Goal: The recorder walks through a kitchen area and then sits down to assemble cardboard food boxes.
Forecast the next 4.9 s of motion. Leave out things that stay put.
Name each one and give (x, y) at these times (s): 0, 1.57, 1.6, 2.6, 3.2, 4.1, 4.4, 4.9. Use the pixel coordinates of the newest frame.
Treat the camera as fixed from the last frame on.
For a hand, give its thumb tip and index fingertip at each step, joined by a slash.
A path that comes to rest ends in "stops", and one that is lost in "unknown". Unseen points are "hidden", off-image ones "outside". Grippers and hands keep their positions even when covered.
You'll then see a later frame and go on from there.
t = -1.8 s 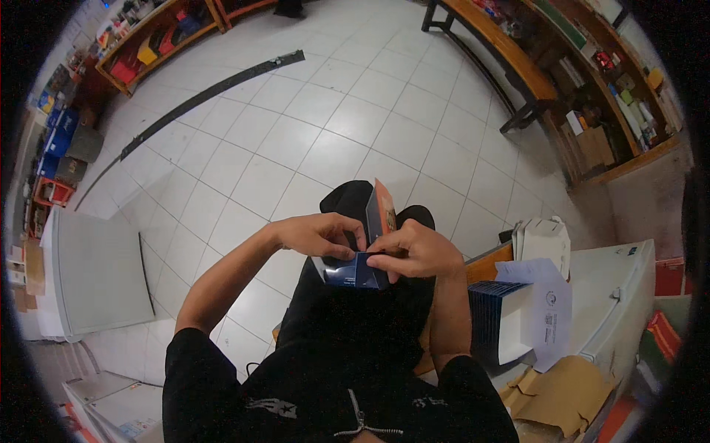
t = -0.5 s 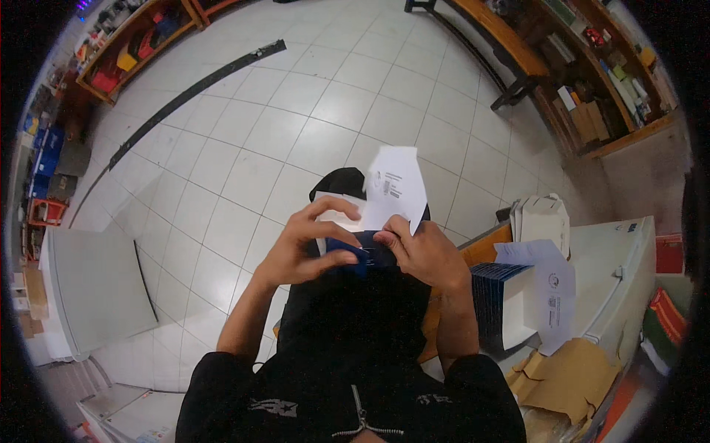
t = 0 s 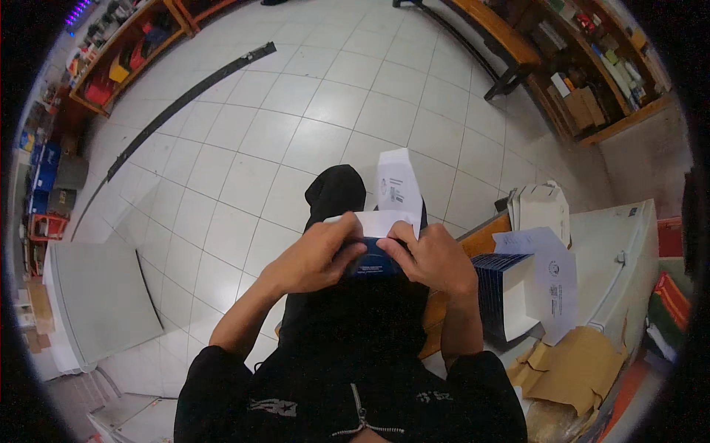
blue and white cardboard food box: (375, 233) (552, 287) (553, 293) (535, 290) (533, 286) (537, 287) (536, 284) (527, 282)
left hand: (359, 248)/(355, 235) (494, 282)/(535, 220) (518, 272)/(539, 227) (527, 250)/(529, 251) (525, 248)/(530, 243) (514, 241)/(513, 232) (516, 245)/(501, 243) (530, 247)/(511, 242)
right hand: (383, 242)/(400, 239) (544, 350)/(556, 329) (547, 352)/(558, 334) (533, 328)/(533, 323) (537, 313)/(533, 321) (529, 248)/(527, 253) (519, 245)/(515, 251) (533, 315)/(526, 321)

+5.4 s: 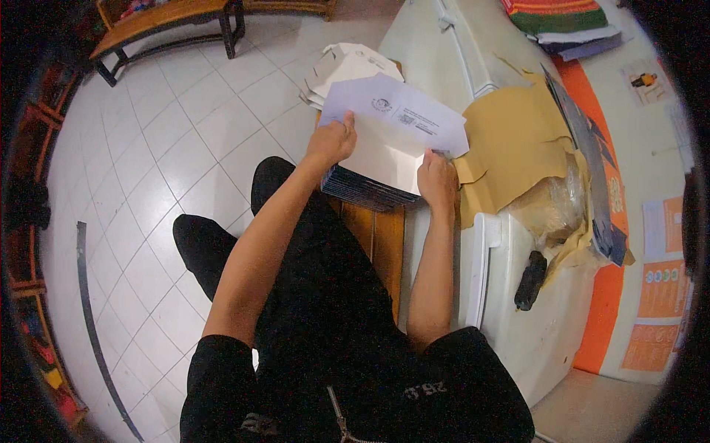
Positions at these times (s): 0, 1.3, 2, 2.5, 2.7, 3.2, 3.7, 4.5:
blue and white cardboard food box: (353, 64) (353, 64) (368, 78) (359, 69) (367, 54) outside (169, 249) (176, 286)
left hand: (354, 115)/(341, 133) (280, 172)/(278, 170) (196, 248)/(187, 249) (197, 258)/(188, 257) (204, 265)/(191, 259) (239, 301)/(208, 292) (174, 312)/(139, 297) (196, 316)/(198, 305)
right hand: (429, 152)/(427, 162) (265, 110)/(274, 104) (337, 92)/(346, 90) (353, 61)/(359, 59) (363, 48)/(369, 45) outside (214, 228)/(199, 241) (197, 298)/(190, 284)

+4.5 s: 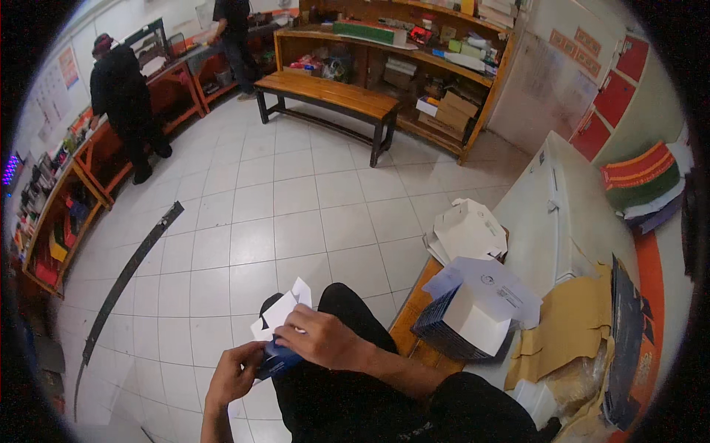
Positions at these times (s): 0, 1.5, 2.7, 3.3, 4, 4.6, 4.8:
blue and white cardboard food box: (282, 332) (280, 301) (285, 305) (273, 315) (291, 314) (338, 385) (326, 382)
left hand: (262, 357)/(269, 351) (248, 303)/(249, 292) (317, 352)/(264, 308) (232, 359)/(251, 338) (219, 356)/(201, 339) (333, 393)/(342, 391) (319, 386)/(326, 375)
right hand: (281, 348)/(282, 335) (324, 308)/(325, 295) (299, 342)/(301, 324) (354, 303)/(350, 301) (312, 326)/(297, 329) (359, 392)/(352, 394) (345, 390)/(340, 379)

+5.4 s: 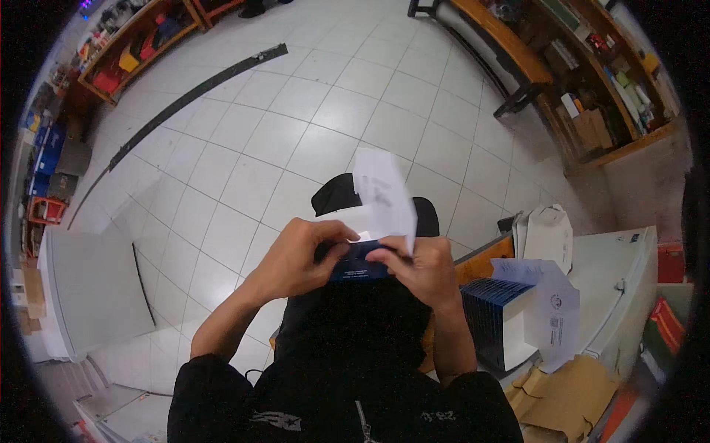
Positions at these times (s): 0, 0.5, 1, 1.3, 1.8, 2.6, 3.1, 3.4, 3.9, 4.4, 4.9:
blue and white cardboard food box: (364, 235) (364, 222) (367, 238) (367, 234) (368, 237) (380, 243) (340, 204) (378, 209) (383, 224) (455, 228) (539, 328)
left hand: (341, 249)/(353, 240) (327, 238)/(320, 203) (350, 240)/(346, 221) (344, 242)/(341, 225) (339, 238)/(336, 227) (361, 262)/(353, 244) (379, 252)/(377, 235) (340, 247)/(295, 192) (353, 279)/(312, 197) (381, 194)/(397, 180) (542, 292)/(542, 281)
right hand: (375, 254)/(382, 240) (386, 238)/(390, 237) (379, 245)/(391, 241) (381, 244)/(388, 243) (381, 236)/(385, 245) (383, 259)/(392, 253) (356, 269)/(378, 215) (381, 273)/(413, 227) (397, 277)/(422, 231) (498, 289)/(522, 254) (542, 374)/(546, 363)

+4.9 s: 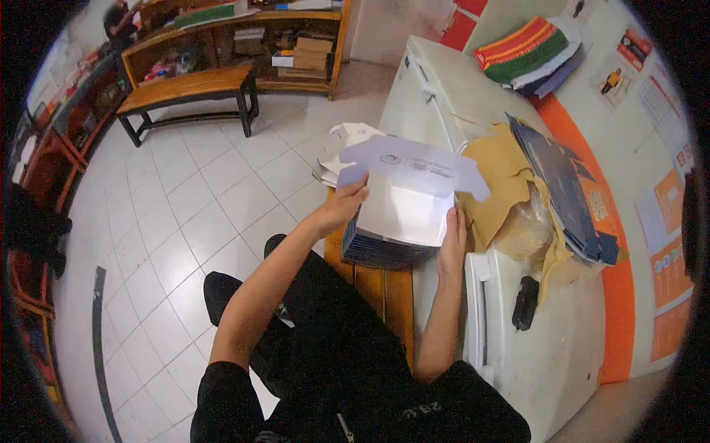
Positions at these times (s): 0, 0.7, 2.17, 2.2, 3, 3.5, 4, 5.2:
blue and white cardboard food box: (405, 199) (382, 202) (385, 200) (387, 200) (370, 207) (380, 210) (378, 210) (372, 209)
left hand: (368, 188)/(366, 180) (348, 193)/(349, 181) (348, 203)/(342, 203) (351, 202)/(344, 200) (348, 187)/(342, 205) (351, 192)/(347, 211) (353, 193)/(350, 210) (256, 328)/(219, 327)
right hand: (453, 209)/(449, 199) (418, 211)/(418, 204) (358, 190)/(365, 198) (355, 189)/(362, 197) (386, 189)/(396, 204) (420, 217)/(419, 216) (421, 218)/(420, 218) (283, 297)/(289, 270)

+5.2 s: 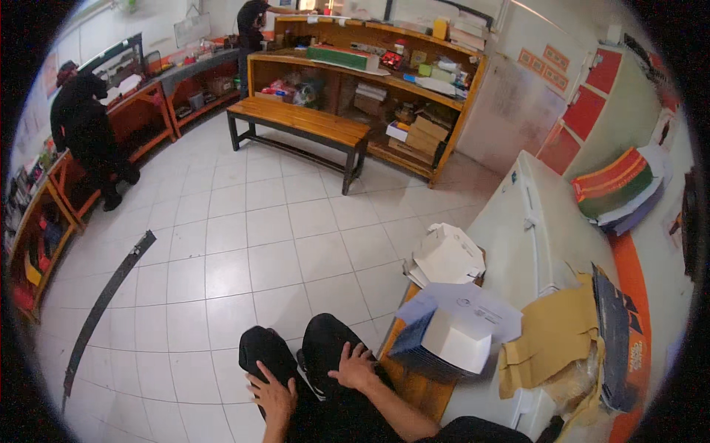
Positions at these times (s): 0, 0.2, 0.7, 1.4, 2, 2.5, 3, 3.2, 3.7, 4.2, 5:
blue and white cardboard food box: (449, 255) (449, 255) (449, 255) (446, 242) (252, 320) (264, 365) (267, 373) (275, 370) (274, 370) (271, 361) (267, 358)
left hand: (290, 380)/(255, 363) (271, 373)/(236, 359) (262, 344)/(240, 339) (264, 345)/(242, 339) (249, 371)/(234, 345) (256, 377)/(258, 374) (254, 390)/(260, 386) (262, 390)/(264, 382) (258, 384)/(256, 368) (225, 369)/(218, 355) (272, 359)/(261, 350)
right hand: (331, 366)/(347, 345) (305, 366)/(321, 335) (385, 237)/(401, 240) (443, 236)/(449, 236) (278, 360)/(278, 355) (278, 380)/(270, 370) (285, 386)/(284, 370) (291, 393)/(288, 379) (293, 387)/(287, 374) (301, 388)/(296, 376) (308, 361)/(307, 349)

